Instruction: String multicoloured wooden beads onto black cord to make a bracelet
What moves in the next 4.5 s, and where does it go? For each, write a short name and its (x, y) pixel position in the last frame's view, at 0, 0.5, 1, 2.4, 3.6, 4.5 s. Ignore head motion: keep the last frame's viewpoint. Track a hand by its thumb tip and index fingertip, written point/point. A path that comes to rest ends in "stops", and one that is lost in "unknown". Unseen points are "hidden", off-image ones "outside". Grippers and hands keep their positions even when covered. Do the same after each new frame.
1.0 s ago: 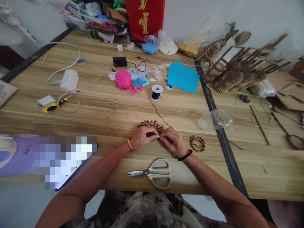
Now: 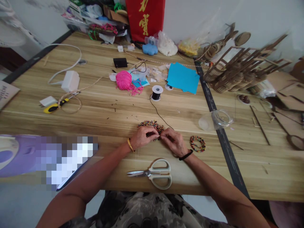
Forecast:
left hand: (160, 136)/(158, 138) (156, 142)/(155, 142) (156, 141)/(154, 141) (155, 141)/(153, 140) (157, 135)/(157, 135) (158, 136)/(158, 135)

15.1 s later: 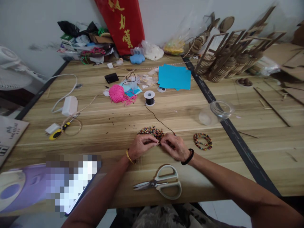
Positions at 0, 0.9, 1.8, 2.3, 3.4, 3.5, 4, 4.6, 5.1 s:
right hand: (162, 144)/(162, 145) (162, 144)/(162, 146) (162, 144)/(161, 146) (161, 144)/(160, 146) (160, 147)/(160, 148) (160, 148)/(161, 149) (160, 145)/(160, 146) (164, 137)/(164, 138) (165, 134)/(166, 136)

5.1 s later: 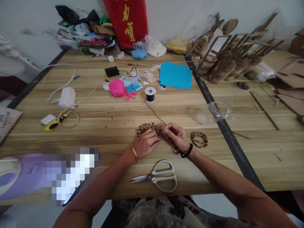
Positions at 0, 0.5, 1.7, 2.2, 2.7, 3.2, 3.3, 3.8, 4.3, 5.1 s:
left hand: (159, 141)/(160, 143) (156, 136)/(156, 136) (157, 138)/(157, 137) (157, 139)/(157, 138) stops
right hand: (164, 130)/(165, 132) (161, 136)/(161, 135) (161, 139)/(161, 141) (161, 138)/(161, 140) (160, 139)/(160, 141) (160, 139)/(160, 141) (160, 139)/(160, 141) (160, 140)/(159, 141) stops

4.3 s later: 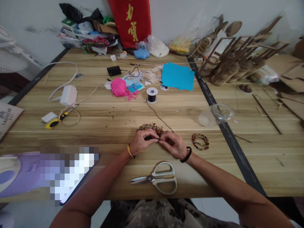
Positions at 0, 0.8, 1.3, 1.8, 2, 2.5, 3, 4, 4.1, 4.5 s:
right hand: (160, 142)/(161, 142) (160, 143)/(160, 142) (160, 142)/(159, 141) (161, 142)/(160, 141) (160, 142)/(160, 142) (164, 141)/(165, 146) (175, 132)/(166, 137) (160, 143)/(159, 141) stops

